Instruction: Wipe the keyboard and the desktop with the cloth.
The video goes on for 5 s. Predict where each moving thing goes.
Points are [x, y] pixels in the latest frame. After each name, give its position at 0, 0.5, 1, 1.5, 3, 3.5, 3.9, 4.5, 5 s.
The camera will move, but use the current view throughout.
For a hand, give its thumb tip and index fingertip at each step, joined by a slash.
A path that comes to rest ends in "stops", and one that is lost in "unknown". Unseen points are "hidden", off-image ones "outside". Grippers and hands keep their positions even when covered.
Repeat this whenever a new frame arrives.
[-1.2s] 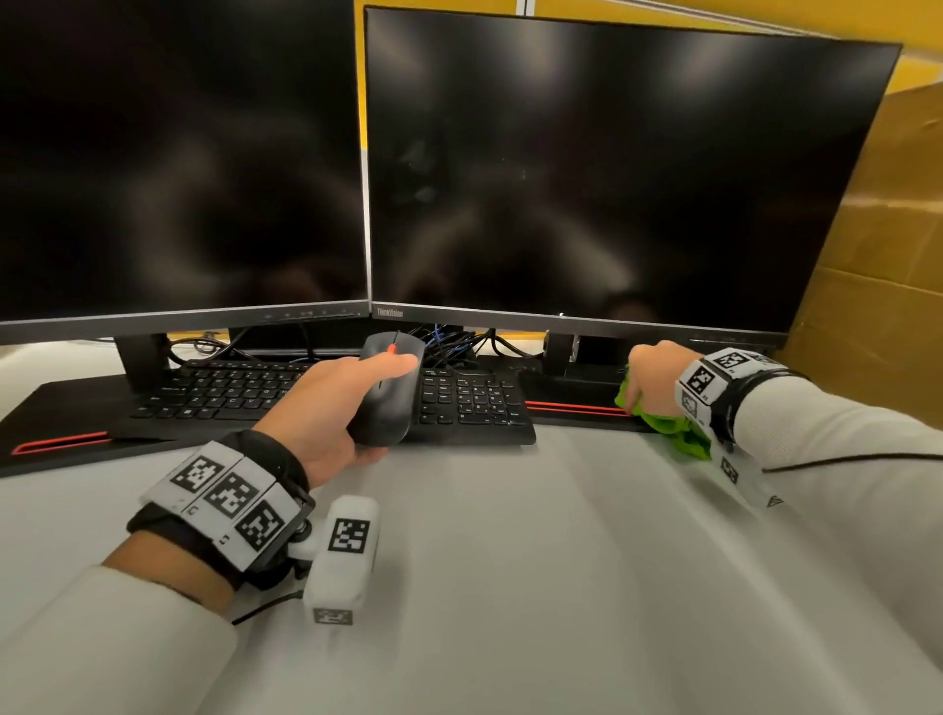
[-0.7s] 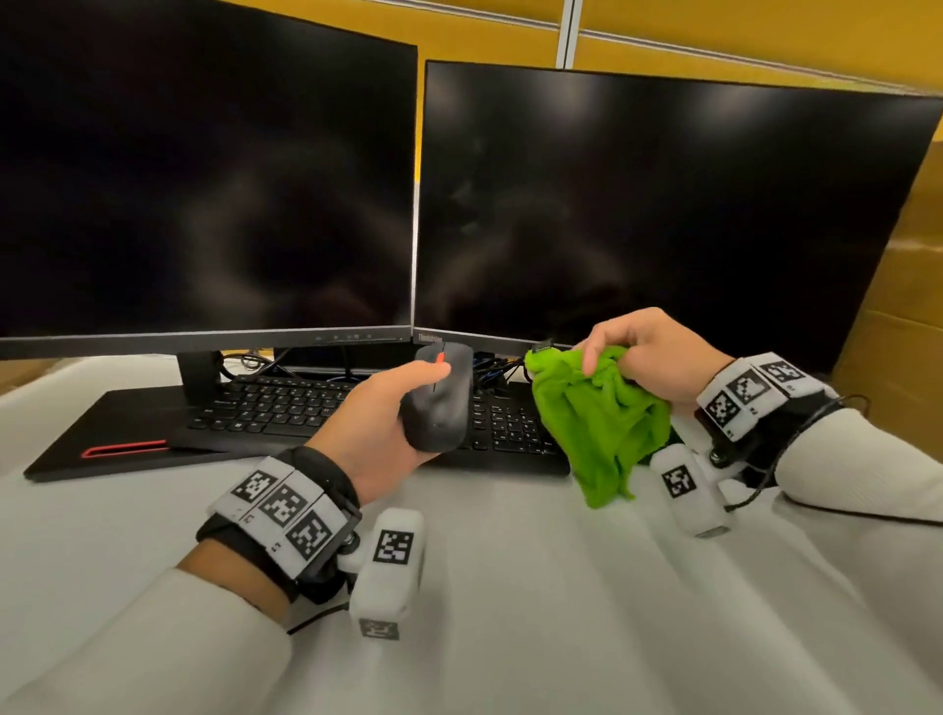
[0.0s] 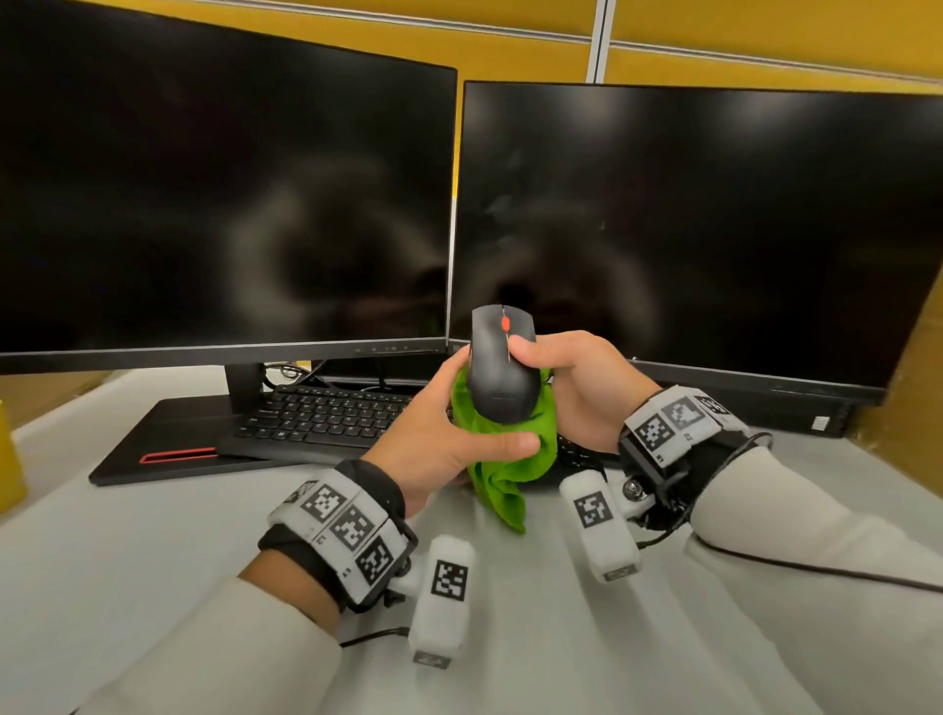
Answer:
black computer mouse with red wheel: [504, 363] [538, 374] [492, 369] [473, 360] [470, 412] [477, 399] [498, 399] [529, 383] [555, 366]
green cloth: [508, 450] [455, 412] [448, 392] [450, 407] [433, 411] [441, 421] [460, 427] [481, 427] [447, 447]
left hand: [525, 444]/[508, 354] [465, 397]/[445, 345] [444, 345]/[429, 332] [462, 361]/[439, 362] [433, 343]/[429, 333] [445, 338]/[441, 342] [483, 366]/[492, 361] [506, 362]/[520, 352] [467, 373]/[475, 373]
right hand: [506, 348]/[473, 365] [536, 376]/[517, 368] [508, 377]/[469, 369] [472, 388]/[449, 382] [464, 445]/[438, 412] [462, 427]/[447, 402] [490, 425]/[464, 393] [506, 395]/[481, 357] [599, 388]/[547, 334]

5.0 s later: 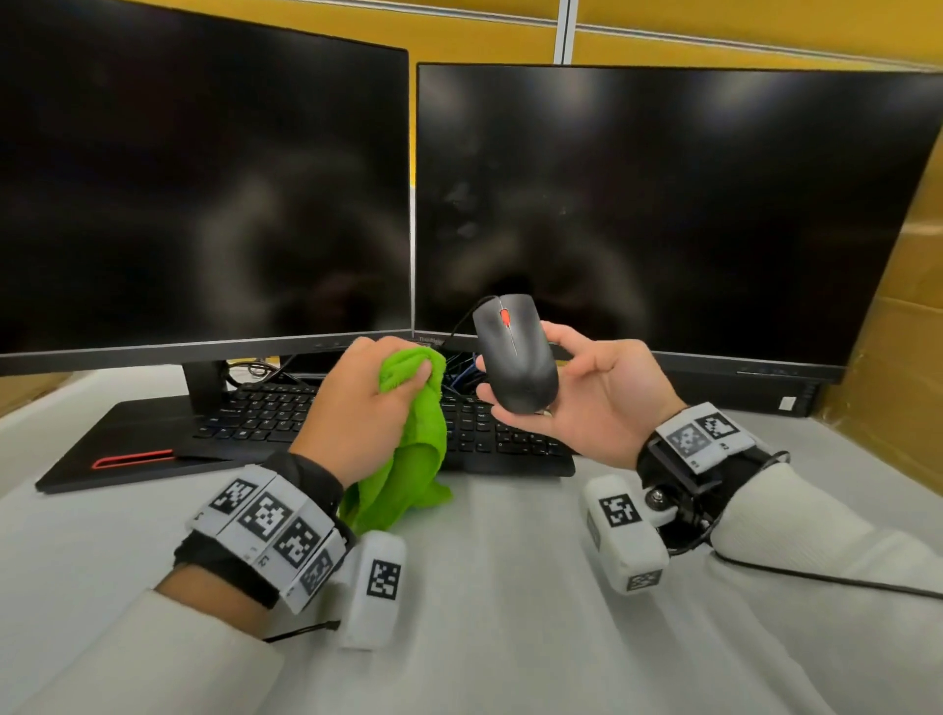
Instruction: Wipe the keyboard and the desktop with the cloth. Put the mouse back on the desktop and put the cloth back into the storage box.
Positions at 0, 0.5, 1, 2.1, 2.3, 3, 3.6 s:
black computer mouse with red wheel: [516, 354] [545, 372] [594, 404] [606, 434] [607, 432] [618, 457] [642, 514]
green cloth: [408, 439] [406, 439] [405, 436] [409, 441] [408, 441] [439, 388] [21, 419]
left hand: [427, 363]/[436, 363] [422, 360]/[429, 362] [421, 356]/[428, 358] [424, 360]/[430, 358] [427, 362]/[432, 359] [440, 319]/[443, 304] outside/[72, 346]
right hand: [561, 374]/[510, 321] [514, 405]/[525, 360] [599, 443]/[597, 392] [585, 432]/[616, 402] [583, 424]/[620, 396] [433, 411]/[454, 333] [117, 467]/[71, 426]

